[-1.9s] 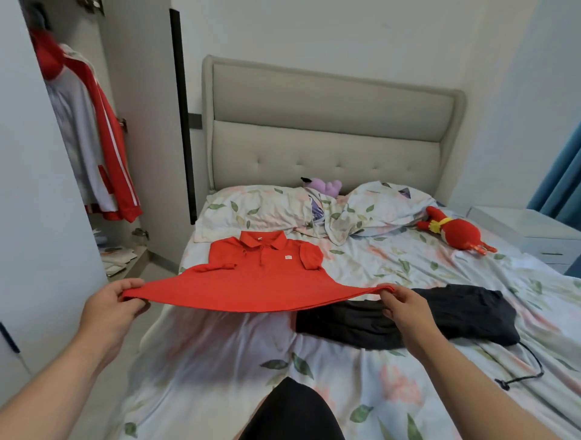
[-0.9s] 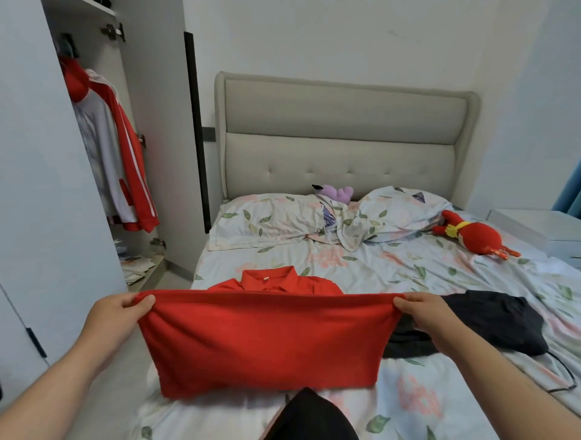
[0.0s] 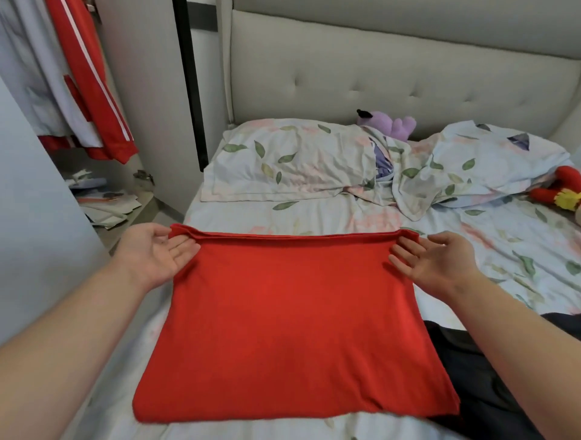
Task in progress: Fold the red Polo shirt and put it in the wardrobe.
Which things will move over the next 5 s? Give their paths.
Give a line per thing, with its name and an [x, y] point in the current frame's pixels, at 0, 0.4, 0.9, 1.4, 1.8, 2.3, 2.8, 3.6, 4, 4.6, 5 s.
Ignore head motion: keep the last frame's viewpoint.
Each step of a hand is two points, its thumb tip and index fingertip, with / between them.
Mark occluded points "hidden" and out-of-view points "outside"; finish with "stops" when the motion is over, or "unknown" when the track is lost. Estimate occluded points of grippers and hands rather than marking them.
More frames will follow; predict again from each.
red polo shirt: [292, 325] [285, 328] [290, 337] [293, 362] outside [284, 385] [280, 394] [258, 362] [247, 365] [242, 416] [204, 378]
left hand: [173, 236]/[183, 232] [228, 345]/[216, 304] [166, 396]/[157, 415] outside [25, 269]/[82, 277] [168, 268]/[178, 266] [178, 408]/[173, 375] [370, 359]/[360, 339] [415, 340]/[387, 321] [286, 314]/[301, 297] [146, 342]/[156, 324]
right hand: [424, 241]/[409, 235] [359, 345]/[359, 318] [426, 388]/[434, 409] [563, 262]/[572, 262] [547, 272]/[500, 262] [395, 289]/[404, 280] [404, 376]/[405, 389] [414, 420]/[435, 439] [418, 418]/outside [263, 422]/[265, 387] outside

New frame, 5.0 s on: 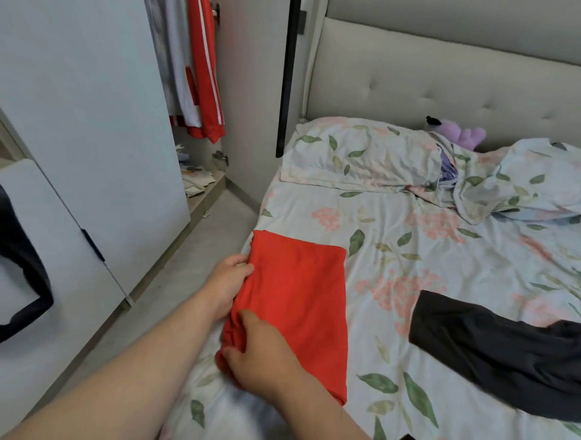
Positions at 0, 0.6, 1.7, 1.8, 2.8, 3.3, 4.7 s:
red polo shirt: [295, 304] [286, 320] [265, 369] [261, 361] [267, 348] [272, 349] [268, 356]
left hand: [251, 272]/[257, 262] [241, 351]/[241, 340] [198, 382]/[209, 359] [209, 344]/[213, 341] [228, 305]/[224, 322] [237, 313]/[229, 313] [255, 342]/[246, 303]
right hand: [229, 344]/[234, 325] [319, 371]/[325, 370] [328, 382]/[324, 379] [325, 365]/[320, 362] [316, 313]/[309, 313] [337, 312]/[330, 322] [284, 336]/[304, 305]

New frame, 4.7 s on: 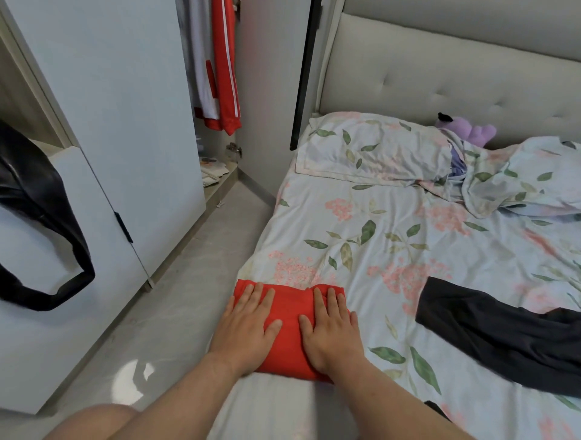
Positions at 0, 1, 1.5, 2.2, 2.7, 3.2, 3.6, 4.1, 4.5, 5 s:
red polo shirt: [289, 328] [283, 334] [275, 286] [208, 127] outside outside outside outside outside outside
left hand: [278, 315]/[269, 282] [253, 315]/[248, 312] [238, 264]/[243, 266] [157, 120]/[179, 135] outside outside outside outside outside outside
right hand: [304, 312]/[321, 286] [314, 322]/[320, 312] [310, 275]/[315, 264] [255, 130]/[271, 103] outside outside outside outside outside outside

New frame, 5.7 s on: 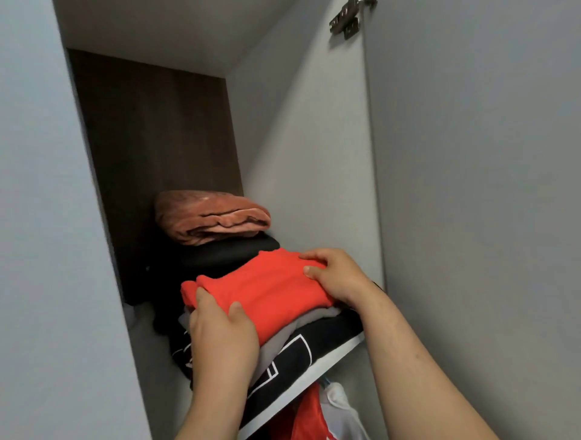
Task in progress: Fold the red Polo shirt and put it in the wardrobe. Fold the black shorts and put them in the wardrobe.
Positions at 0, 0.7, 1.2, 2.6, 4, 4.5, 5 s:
red polo shirt: [263, 290] [253, 284] [251, 287] [246, 306] hidden hidden hidden
left hand: [234, 300]/[204, 278] [270, 289]/[240, 279] [267, 293]/[235, 285] outside unknown
right hand: [305, 271]/[301, 255] [269, 272]/[266, 262] [272, 272]/[263, 273] outside unknown

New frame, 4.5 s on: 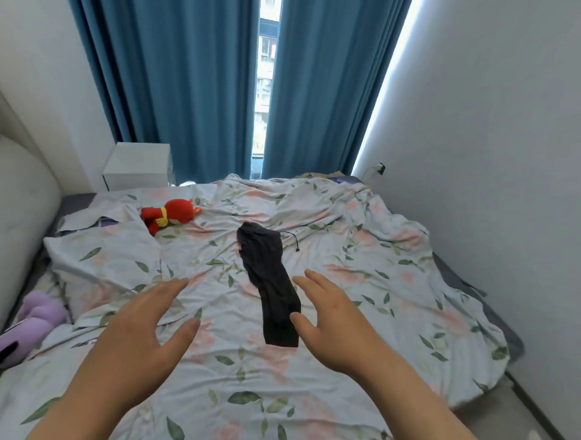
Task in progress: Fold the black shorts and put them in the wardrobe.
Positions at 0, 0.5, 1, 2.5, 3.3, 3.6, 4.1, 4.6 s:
black shorts with yellow print: [270, 279] [270, 279] [270, 279] [270, 279] [265, 270] [266, 270] [268, 265] [281, 292]
left hand: [195, 323]/[194, 279] [342, 291]/[326, 263] [346, 291]/[325, 266] [267, 256]/[259, 252] [261, 243]/[251, 244] [257, 247]/[250, 250] [259, 248]/[253, 249] [272, 287]/[267, 288]
right hand: [291, 310]/[293, 270] [402, 278]/[393, 250] [403, 272]/[390, 246] [282, 248]/[281, 242] [274, 247]/[279, 249] [273, 247]/[279, 248] [274, 246]/[277, 246] [273, 266]/[274, 267]

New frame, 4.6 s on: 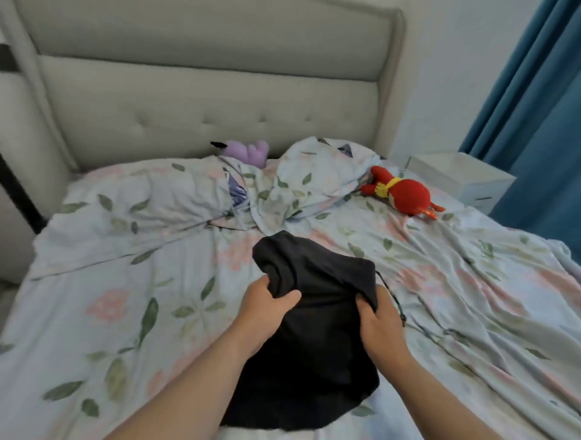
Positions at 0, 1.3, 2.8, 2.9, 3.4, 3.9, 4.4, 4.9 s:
black shorts with yellow print: [310, 336] outside outside outside outside outside [105, 152] [131, 162]
left hand: [300, 289]/[293, 279] outside unknown
right hand: [357, 291]/[352, 289] [138, 373]/[162, 342] outside outside outside outside unknown

